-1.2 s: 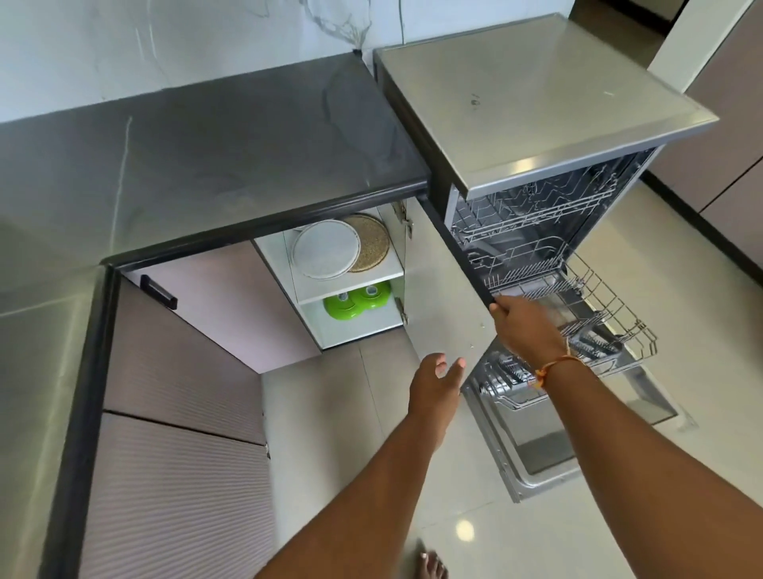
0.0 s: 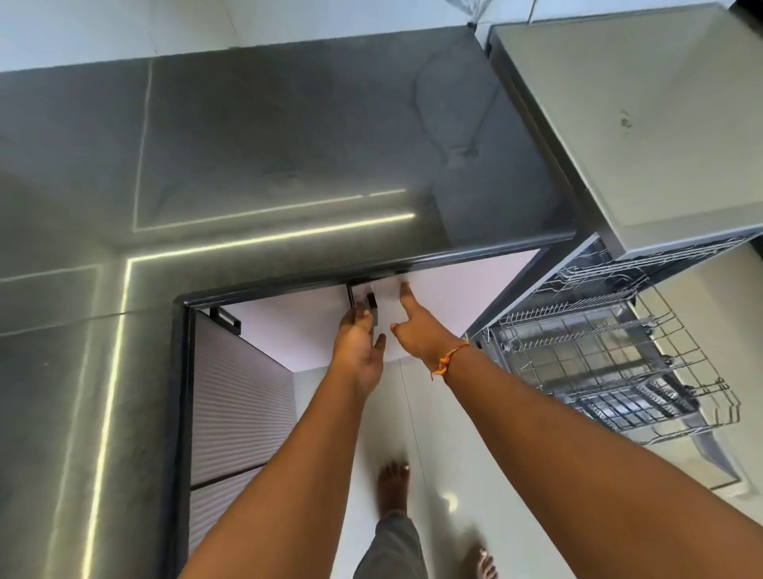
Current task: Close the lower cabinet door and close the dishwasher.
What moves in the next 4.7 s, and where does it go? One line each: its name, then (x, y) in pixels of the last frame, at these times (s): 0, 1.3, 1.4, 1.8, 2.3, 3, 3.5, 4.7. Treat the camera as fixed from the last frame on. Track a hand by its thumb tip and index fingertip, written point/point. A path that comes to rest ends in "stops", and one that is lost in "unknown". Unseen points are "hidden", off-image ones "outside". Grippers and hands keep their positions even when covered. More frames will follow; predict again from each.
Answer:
pale pink cabinet door with black handle: (447, 298) (431, 318) stops
wire dishwasher rack with plate tines: (606, 364) (606, 364) (606, 364) (606, 364) (617, 326) (607, 284) (634, 296) (634, 296)
stainless steel dishwasher door: (632, 412) (632, 412) (632, 412) (632, 412) (632, 412) (632, 412) (632, 412) (572, 404)
left hand: (368, 312)/(370, 304) (691, 458)/(701, 486) (678, 456)/(680, 479) (624, 434)/(612, 452) (591, 388)/(587, 396) (562, 316)/(552, 318) (585, 340)/(580, 345) (629, 516)/(617, 503)
right hand: (395, 326)/(403, 282) outside/(736, 486) (755, 461)/(717, 479) (685, 425)/(671, 442) (643, 383)/(641, 379) (608, 336)/(606, 333) (633, 385)/(625, 383) (664, 517)/(636, 509)

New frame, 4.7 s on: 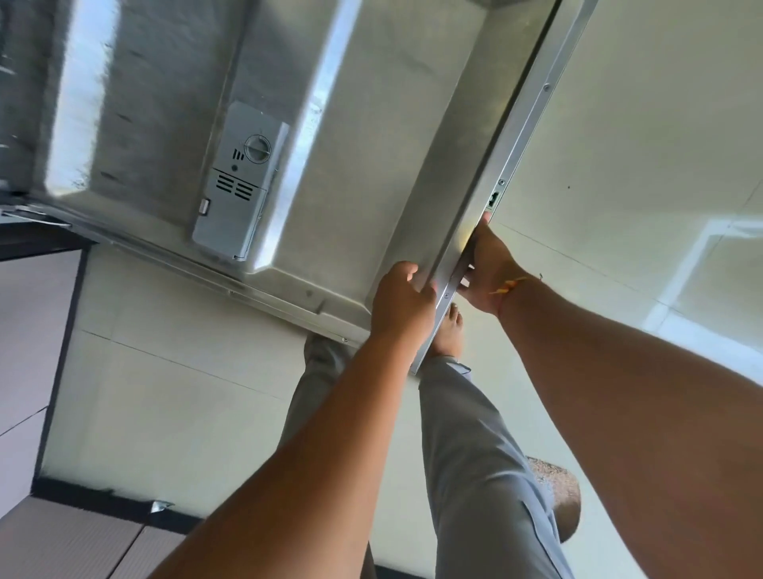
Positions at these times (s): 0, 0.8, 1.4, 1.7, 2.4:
stainless steel dishwasher door: (292, 149) outside outside outside outside

